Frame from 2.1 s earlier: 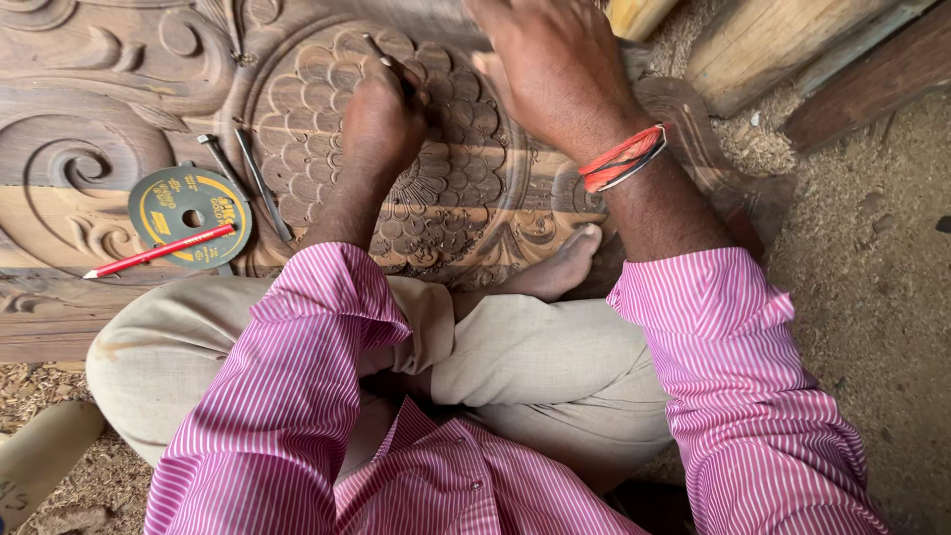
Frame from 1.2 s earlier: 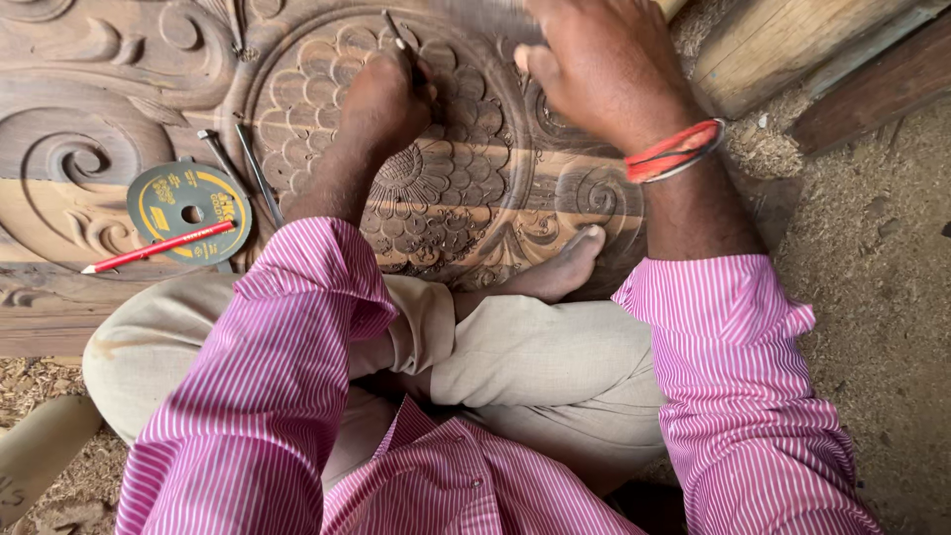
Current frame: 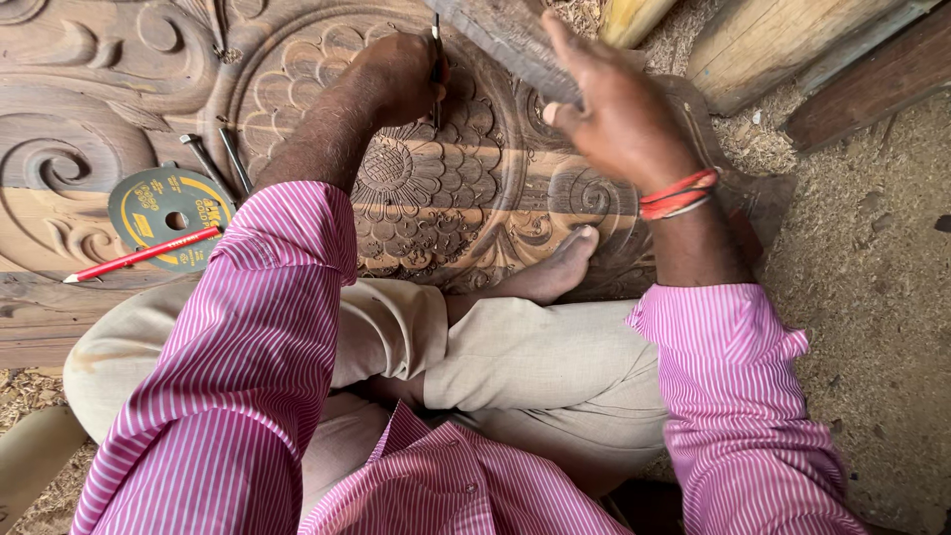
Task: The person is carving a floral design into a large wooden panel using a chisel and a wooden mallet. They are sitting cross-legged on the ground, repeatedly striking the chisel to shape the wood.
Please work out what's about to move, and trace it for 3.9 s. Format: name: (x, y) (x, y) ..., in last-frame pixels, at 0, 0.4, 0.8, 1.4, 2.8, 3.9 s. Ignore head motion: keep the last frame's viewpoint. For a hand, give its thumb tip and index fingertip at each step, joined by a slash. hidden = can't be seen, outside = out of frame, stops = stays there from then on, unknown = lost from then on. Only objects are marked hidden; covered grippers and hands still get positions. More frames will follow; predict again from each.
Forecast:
thin metal chisel: (437, 71) (445, 67) (453, 71) (459, 77) (472, 64) (470, 83)
dark wooden mallet stick: (528, 52) (549, 64) (578, 83) (576, 90) (550, 97) (557, 98)
left hand: (435, 88)/(433, 80) (440, 90)/(435, 83) (446, 96)/(441, 85) (449, 91)/(445, 98) (445, 103)/(451, 74) (445, 100)/(459, 87)
right hand: (559, 104)/outside (564, 117)/(577, 20) (560, 118)/(598, 18) (560, 147)/(601, 56) (565, 150)/(607, 76) (561, 157)/(595, 66)

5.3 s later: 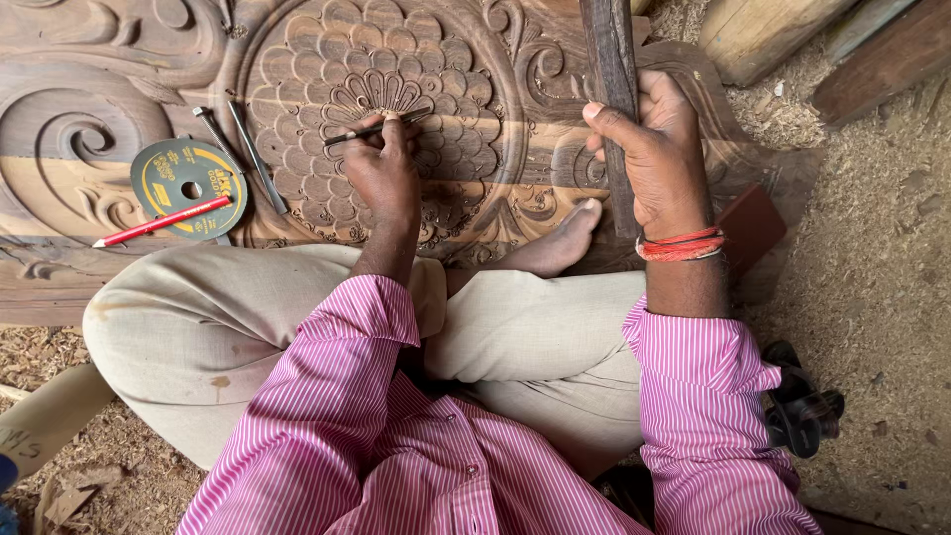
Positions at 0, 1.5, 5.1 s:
dark wooden mallet stick: (615, 101) (368, 101) (516, 44)
left hand: (391, 115)/(386, 116) (406, 116)/(408, 132) (434, 78)/(427, 65)
right hand: (591, 107)/(607, 80) (409, 79)/(360, 53) (541, 81)/(538, 26)

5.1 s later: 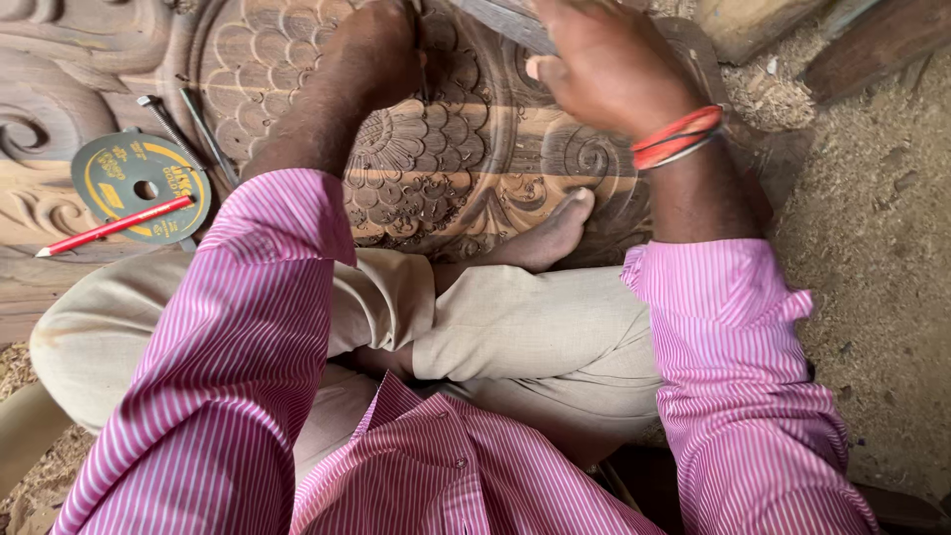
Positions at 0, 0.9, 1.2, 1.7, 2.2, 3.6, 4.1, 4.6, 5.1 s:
thin metal chisel: hidden (424, 57) (426, 65) (438, 78) hidden hidden (488, 51) (490, 65) hidden
dark wooden mallet stick: (513, 21) (552, 30) (563, 39) (541, 63) (590, 72) (551, 96) (580, 111) (551, 105) (623, 94)
left hand: (413, 53)/(404, 37) (425, 56)/(432, 50) (428, 54)/(431, 48) (440, 65)/(443, 54) (448, 71)/(438, 63) (442, 70)/(445, 54) (472, 81)/(458, 62) (457, 96)/(467, 78) (375, 106)/(374, 93)
right hand: (541, 64)/(537, 0) (542, 64)/outside (551, 84)/outside (550, 109)/outside (564, 115)/(609, 15) (542, 130)/(580, 67) (550, 133)/(599, 75) (544, 150)/(604, 65) (592, 131)/(650, 45)

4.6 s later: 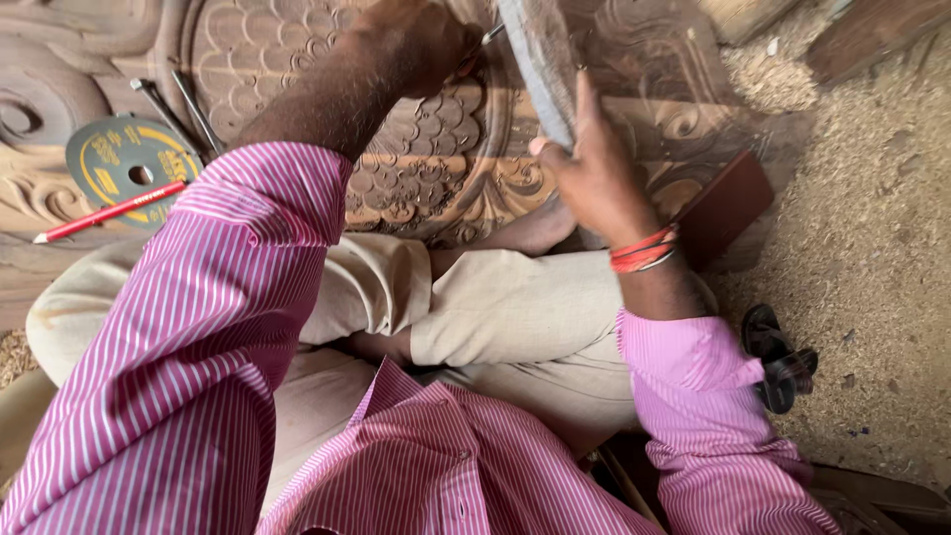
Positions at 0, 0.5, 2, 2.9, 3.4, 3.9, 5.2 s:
thin metal chisel: (484, 40) hidden hidden (384, 58) (391, 43) (409, 52) (430, 62)
dark wooden mallet stick: (547, 82) (621, 69) (438, 78) hidden hidden hidden (549, 49)
left hand: (451, 73)/(461, 54) (364, 84)/(363, 70) (402, 87)/(378, 86) (393, 63)/(379, 47) (399, 58)/(388, 47) (409, 64)/(400, 57) (431, 56)/(431, 50)
right hand: (539, 129)/(601, 39) (588, 109)/(649, 17) (482, 114)/(458, 41) unknown

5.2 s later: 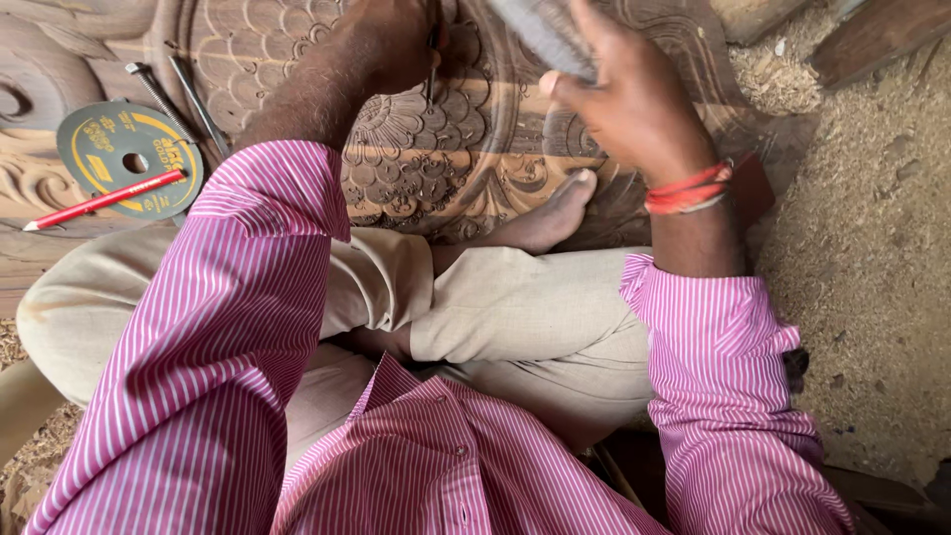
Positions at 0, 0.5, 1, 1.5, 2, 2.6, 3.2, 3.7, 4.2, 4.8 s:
thin metal chisel: (432, 52) (437, 58) (449, 64) (465, 28) (470, 37) (481, 51) (496, 69) (493, 76) (496, 95) (487, 89)
dark wooden mallet stick: (553, 37) (542, 48) (541, 73) (581, 71) (549, 77) (541, 98) (583, 117) (547, 127) (575, 143) (543, 154)
left hand: (434, 46)/(433, 40) (437, 56)/(440, 42) (446, 67)/(448, 55) (444, 66)/(439, 29) (444, 66)/(444, 40) (438, 71)/(451, 54) (463, 79)/(474, 69) (470, 82)/(467, 73) (465, 95)/(480, 94) (459, 93)/(473, 96)
right hand: (537, 79)/outside (551, 83)/outside (546, 128)/(584, 24) (563, 112)/(619, 23) (544, 131)/(596, 38) (541, 149)/(609, 68) (538, 156)/(614, 99) (517, 174)/(576, 110) (517, 190)/(574, 141) (522, 213)/(571, 157)

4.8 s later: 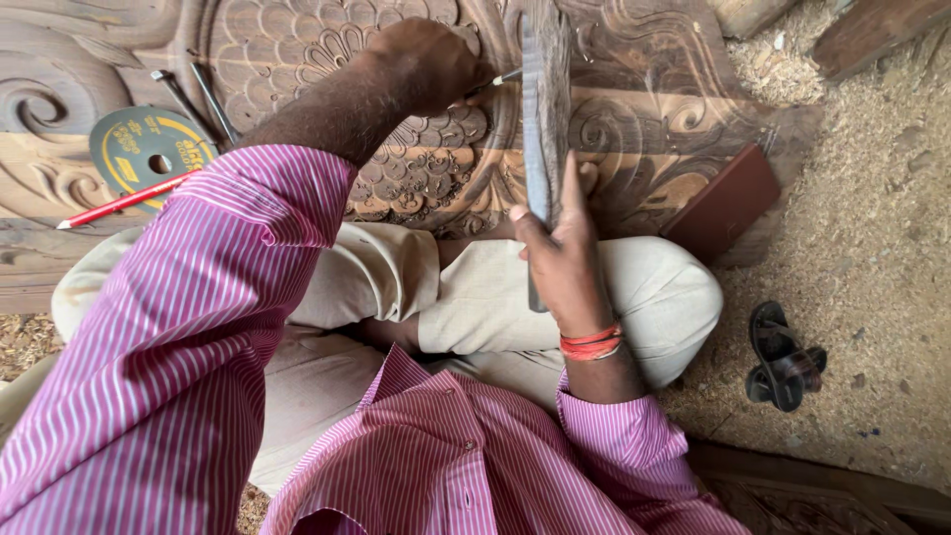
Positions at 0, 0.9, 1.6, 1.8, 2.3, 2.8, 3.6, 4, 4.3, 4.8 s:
thin metal chisel: (489, 85) (302, 185) (283, 202) (286, 115) (312, 52) outside (373, 52) stops
dark wooden mallet stick: (544, 149) (556, 242) (557, 255) (539, 227) (531, 163) (549, 154) (553, 175) (528, 171) (518, 167) (520, 181)
red pencil: (128, 201) (128, 201) (128, 201) (128, 201) (128, 201) (128, 201) (128, 201) (173, 195) (133, 155) (51, 106)
green and yellow cutting disc: (156, 162) (156, 162) (156, 162) (156, 162) (156, 162) (156, 162) (156, 162) (156, 162) (171, 146) (119, 49)
left hand: (462, 89)/(477, 92) (319, 214)/(310, 201) (298, 214)/(279, 205) (318, 144)/(296, 131) outside (339, 13)/(314, 16) (140, 118)/(119, 100) (203, 268)/(136, 218) (143, 227)/(83, 175) (160, 183)/(121, 178)
right hand: (522, 209)/(573, 151) (551, 243)/(538, 247) (523, 278)/(526, 266) (515, 245)/(510, 236) (511, 193)/(511, 186) (536, 181)/(535, 176) (539, 186)/(540, 182) (514, 190)/(515, 185) (503, 181)/(505, 179) (502, 196)/(501, 193)

